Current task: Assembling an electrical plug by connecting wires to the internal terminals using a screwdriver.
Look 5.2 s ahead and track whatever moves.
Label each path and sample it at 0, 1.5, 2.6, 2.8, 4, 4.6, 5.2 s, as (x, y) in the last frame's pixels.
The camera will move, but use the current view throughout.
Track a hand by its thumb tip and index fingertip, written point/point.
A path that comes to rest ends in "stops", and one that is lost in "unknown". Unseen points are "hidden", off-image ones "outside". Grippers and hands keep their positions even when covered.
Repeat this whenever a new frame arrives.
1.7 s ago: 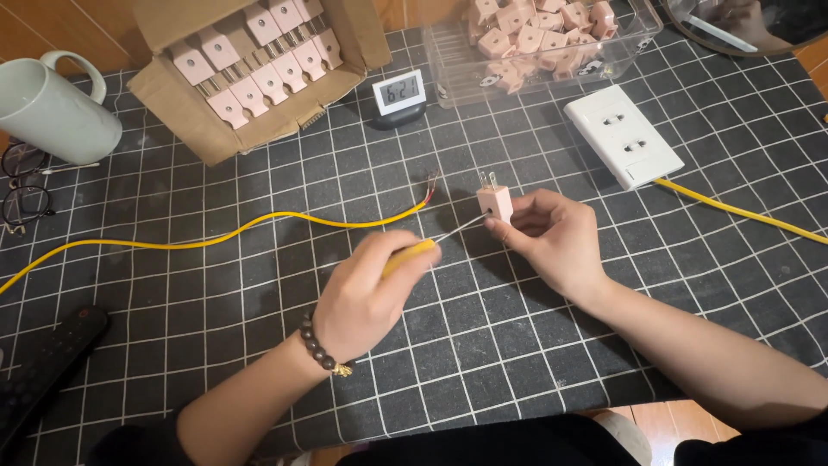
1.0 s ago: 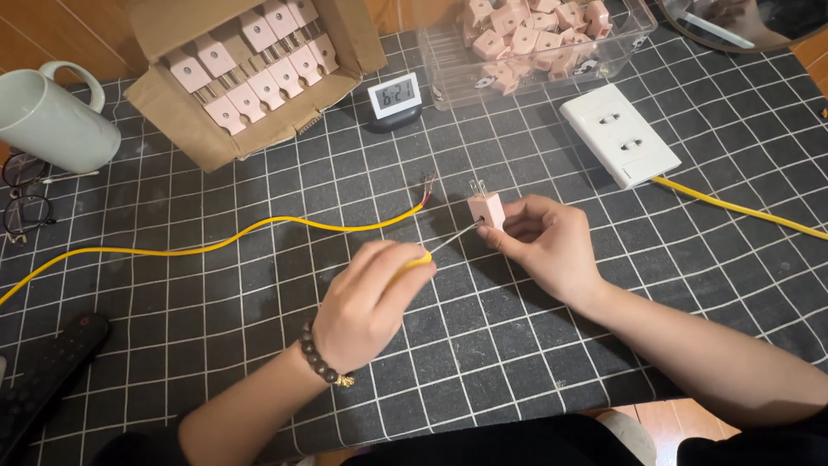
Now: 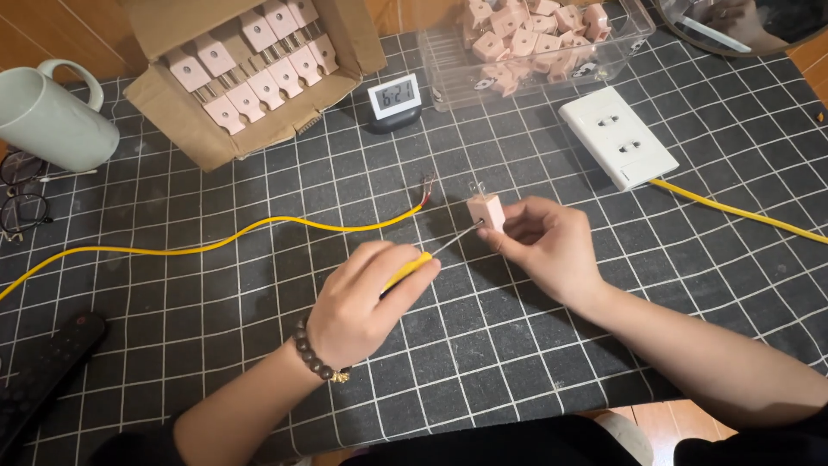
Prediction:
pink two-prong plug: (486, 212) (513, 183) (503, 199) (502, 200) (506, 200) (508, 204) (483, 230)
left hand: (424, 267)/(436, 264) (411, 269)/(422, 252) (423, 275)/(429, 241) (417, 272)/(430, 244) (399, 249)/(441, 262) (421, 268)/(453, 263) (402, 285)/(433, 251)
right hand: (483, 236)/(496, 220) (499, 204)/(501, 186) (496, 220)/(512, 199) (493, 224)/(508, 202) (502, 219)/(520, 197) (507, 223)/(518, 199) (489, 248)/(494, 240)

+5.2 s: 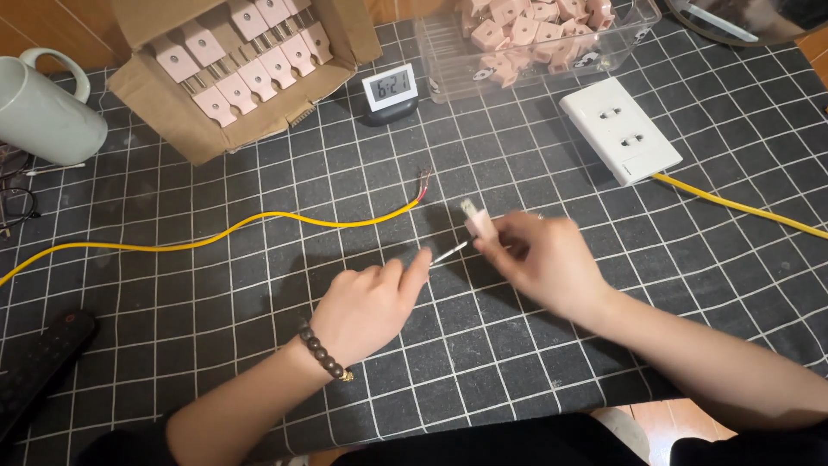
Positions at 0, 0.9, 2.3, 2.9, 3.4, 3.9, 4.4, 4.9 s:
yellow and blue screwdriver: (422, 268) (417, 245) (432, 258) (422, 273) (427, 266) (421, 272) (412, 250) (400, 237)
pink two-prong plug: (481, 225) (514, 182) (507, 188) (497, 209) (509, 193) (484, 215) (488, 192) (487, 191)
left hand: (399, 281)/(430, 246) (398, 258)/(427, 244) (428, 282)/(431, 252) (418, 291)/(429, 255) (416, 251)/(464, 267) (418, 279)/(420, 256) (410, 259)/(405, 245) (385, 236)/(397, 226)
right hand: (487, 244)/(492, 235) (498, 206)/(500, 188) (508, 210)/(515, 193) (505, 231)/(506, 217) (509, 213)/(520, 188) (490, 238)/(493, 223) (498, 197)/(483, 182) (491, 204)/(489, 182)

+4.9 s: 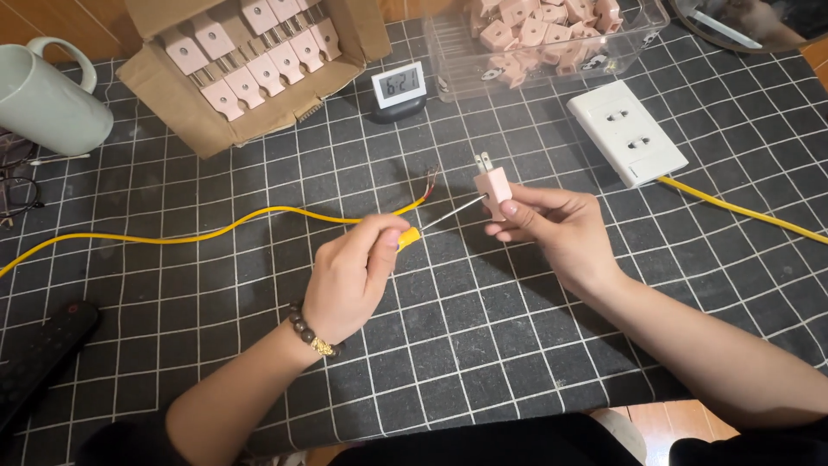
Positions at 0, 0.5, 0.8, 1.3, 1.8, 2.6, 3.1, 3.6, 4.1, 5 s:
yellow and blue screwdriver: (410, 236) (405, 228) (405, 231) (404, 226) (417, 242) (417, 242) (417, 242) (417, 242) (417, 242) (410, 218)
pink two-prong plug: (494, 192) (495, 195) (494, 196) (511, 183) (484, 268) hidden hidden (239, 24) stops
left hand: (394, 234)/(406, 225) (402, 237)/(410, 224) (388, 229)/(400, 221) (398, 230)/(412, 221) (458, 267)/(468, 245) (236, 67)/(244, 46) (254, 50)/(255, 37) (315, 64)/(311, 69) (501, 27)/outside (479, 208)/(508, 153)
right hand: (499, 205)/(497, 182) (500, 207)/(500, 187) (498, 211)/(499, 189) (514, 200)/(520, 176) (470, 297)/(471, 245) (467, 293)/(455, 241) (468, 290)/(455, 246) (470, 291)/(456, 260) (475, 289)/(462, 263) (513, 202)/(474, 215)

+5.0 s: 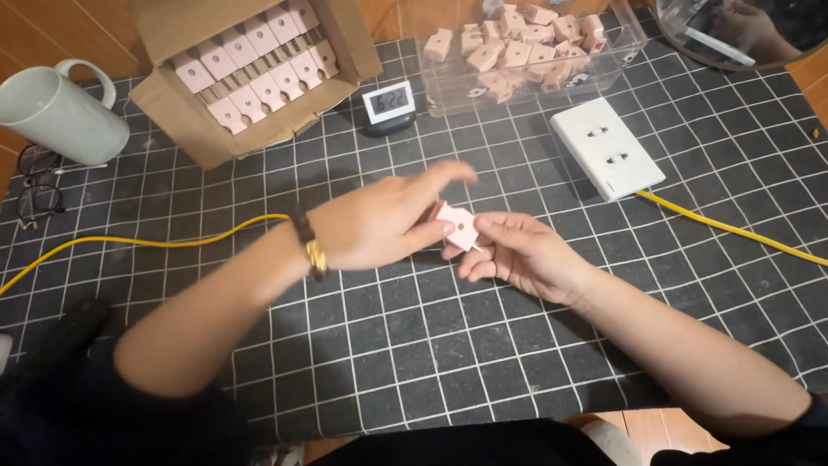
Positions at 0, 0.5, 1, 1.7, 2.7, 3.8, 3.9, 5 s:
yellow and blue screwdriver: (389, 234) (385, 220) (374, 244) (386, 244) (391, 242) (377, 255) (384, 255) (391, 233)
pink plug housing: (458, 227) (481, 205) (477, 203) (468, 200) (477, 205) (480, 205) (483, 205) (477, 203)
left hand: (443, 227)/(471, 176) (367, 230)/(389, 202) (374, 255)/(377, 241) (382, 249)/(393, 234) (372, 231)/(394, 236) (370, 259)/(393, 253) (375, 260)/(393, 248) (381, 242)/(393, 224)
right hand: (482, 220)/(448, 231) (506, 218)/(468, 198) (501, 213)/(459, 200) (476, 223)/(461, 197) (468, 227)/(468, 192) (502, 209)/(464, 199) (502, 212)/(465, 198) (477, 216)/(470, 187)

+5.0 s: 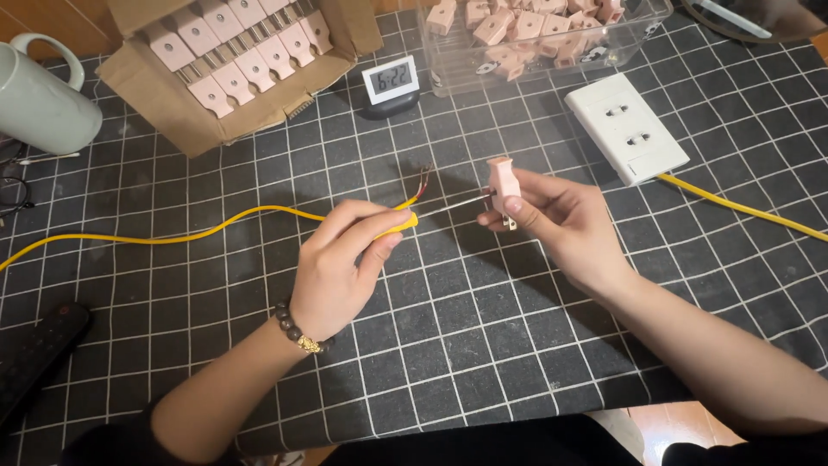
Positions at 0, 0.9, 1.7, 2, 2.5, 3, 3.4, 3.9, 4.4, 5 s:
yellow and blue screwdriver: (409, 221) (400, 227) (399, 228) (397, 223) (400, 232) (396, 223) (396, 223) (396, 229) (391, 231) (397, 226)
pink plug housing: (503, 186) (496, 194) (495, 197) (495, 197) (498, 196) (494, 201) (495, 201) (495, 203) (489, 210) (498, 201)
left hand: (397, 232)/(411, 212) (383, 220)/(401, 208) (387, 223)/(403, 212) (390, 228)/(403, 202) (382, 221)/(398, 220) (390, 229)/(400, 198) (392, 229)/(401, 210) (377, 220)/(396, 215) (396, 232)/(394, 203) (394, 231)/(399, 214)
right hand: (505, 201)/(494, 169) (495, 207)/(484, 181) (496, 210)/(482, 186) (493, 211)/(480, 187) (494, 210)/(483, 187) (490, 216)/(481, 192) (488, 218)/(483, 187) (488, 220)/(484, 182) (481, 233)/(477, 193) (484, 219)/(496, 191)

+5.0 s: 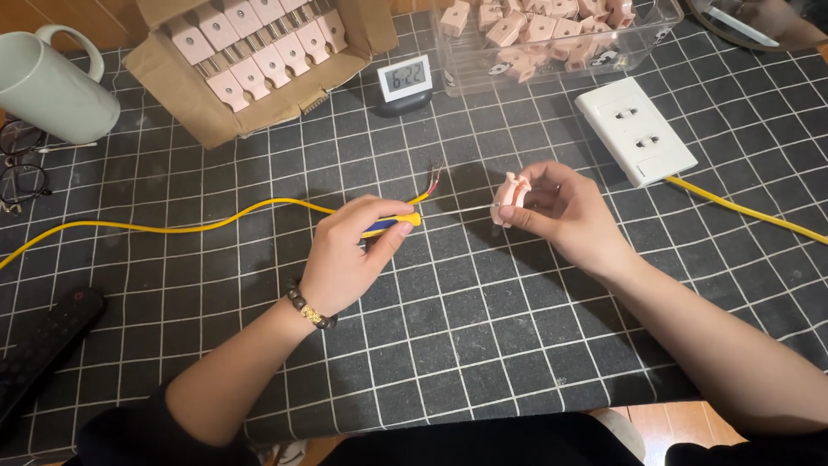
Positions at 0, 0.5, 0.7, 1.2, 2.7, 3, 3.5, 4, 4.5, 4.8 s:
pink plug cover half: hidden hidden hidden hidden hidden hidden (533, 195) (551, 196) (558, 202) (542, 165)
left hand: (407, 225)/(413, 208) (400, 226)/(410, 210) (398, 232)/(421, 227) (405, 241)/(431, 233) (410, 225)/(413, 197) (397, 216)/(408, 210) (388, 210)/(398, 202) stops
right hand: (496, 215)/(508, 189) (515, 208)/(501, 172) (517, 214)/(501, 176) (513, 218)/(504, 181) (494, 225)/(493, 191) (492, 224)/(495, 193) (504, 212)/(530, 190) (521, 199)/(528, 181) (557, 213)/(556, 179) (550, 177)/(545, 167)

